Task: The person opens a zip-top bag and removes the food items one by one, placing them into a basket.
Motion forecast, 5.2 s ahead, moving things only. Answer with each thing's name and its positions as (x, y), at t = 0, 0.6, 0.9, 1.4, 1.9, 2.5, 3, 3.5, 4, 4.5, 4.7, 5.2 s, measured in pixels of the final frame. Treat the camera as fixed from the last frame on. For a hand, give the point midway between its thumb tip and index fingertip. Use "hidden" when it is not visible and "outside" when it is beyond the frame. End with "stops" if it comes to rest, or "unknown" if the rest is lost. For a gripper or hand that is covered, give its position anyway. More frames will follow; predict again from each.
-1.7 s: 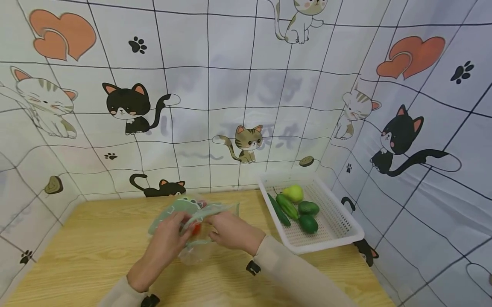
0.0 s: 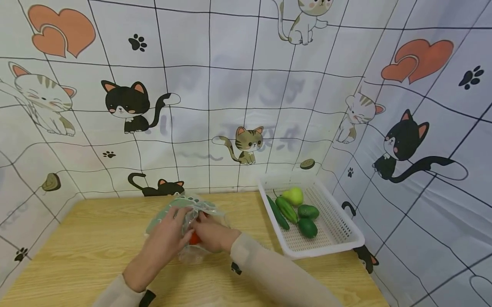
smooth round orange fruit: (195, 237) (204, 243) (204, 239) (206, 235) (214, 227) (222, 220) (242, 210) (275, 204) (285, 217) (287, 227) stops
left hand: (194, 221) (190, 231) (192, 228) (193, 226) (192, 230) (193, 232) stops
right hand: (192, 233) (204, 241) (204, 240) (205, 235) (211, 229) (219, 222) (240, 211) (273, 205) (286, 221) (289, 231) (289, 230) (284, 224)

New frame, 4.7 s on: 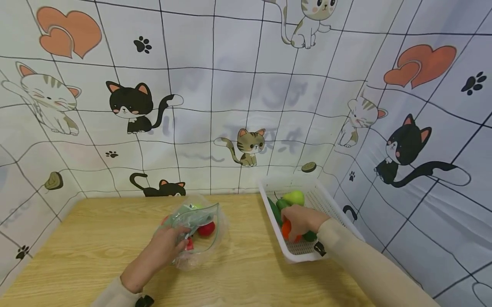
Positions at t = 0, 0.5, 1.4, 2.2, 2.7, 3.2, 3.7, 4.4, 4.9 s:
right hand: (289, 232) (284, 227) (245, 210) (196, 239) (202, 243) (202, 243) (198, 244) stops

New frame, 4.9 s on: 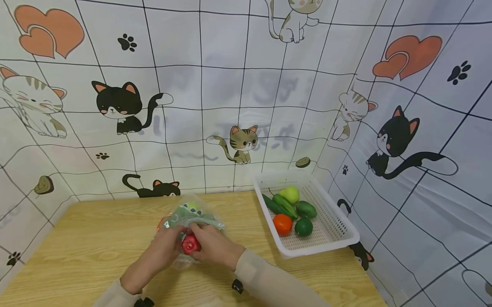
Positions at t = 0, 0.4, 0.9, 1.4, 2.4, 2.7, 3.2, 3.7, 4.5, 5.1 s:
pink-red wax apple: (191, 244) (192, 243) (192, 240) (196, 236) (207, 229) (215, 225) (229, 220) (251, 216) (284, 223) (287, 238)
right hand: (192, 244) (192, 244) (192, 242) (196, 238) (208, 231) (214, 227) (229, 222) (252, 218) (284, 224) (286, 240)

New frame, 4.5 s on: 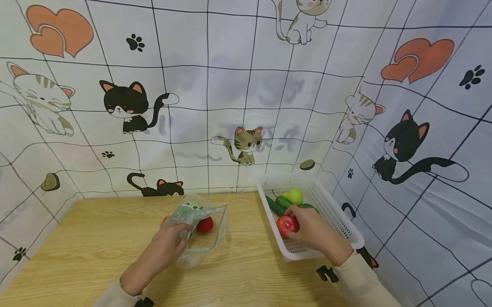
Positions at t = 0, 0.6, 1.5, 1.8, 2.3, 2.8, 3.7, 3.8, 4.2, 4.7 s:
pink-red wax apple: (288, 226) (290, 240) (292, 246) stops
left hand: (193, 235) (192, 235) (194, 231) (195, 224) (189, 223) (189, 227) (181, 229) (181, 229) (183, 229) (190, 227)
right hand: (288, 227) (290, 242) (276, 220) (253, 220) (209, 231) (207, 229) (203, 225) (203, 225) (203, 228) (206, 233)

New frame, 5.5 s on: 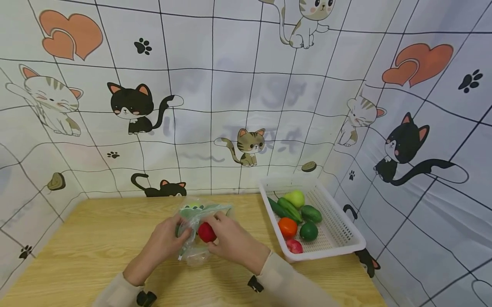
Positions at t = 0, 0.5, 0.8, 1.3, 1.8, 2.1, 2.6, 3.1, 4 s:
small dark red round fruit: (207, 232) (225, 224) (244, 210) (267, 198) (280, 198) (279, 203) (276, 210) stops
right hand: (209, 233) (226, 225) (244, 211) (268, 199) (281, 200) (281, 205) (279, 208) (273, 200) (207, 233)

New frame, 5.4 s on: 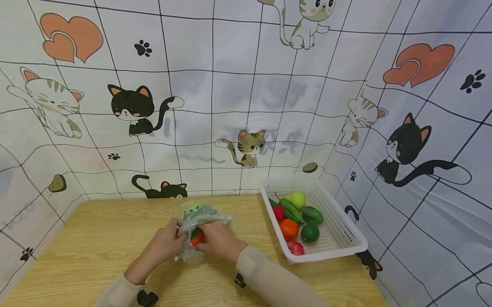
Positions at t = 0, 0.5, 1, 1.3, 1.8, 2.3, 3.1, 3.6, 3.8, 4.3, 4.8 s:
orange persimmon with green leafy cap: (198, 237) (198, 238) (201, 239) (202, 238) (206, 233) (239, 220) (296, 210) (319, 216) (323, 223) (326, 235) (327, 240)
right hand: (197, 238) (195, 235) (199, 237) (203, 238) (210, 235) (243, 221) (295, 210) (322, 216) (325, 225) (329, 230) (321, 224)

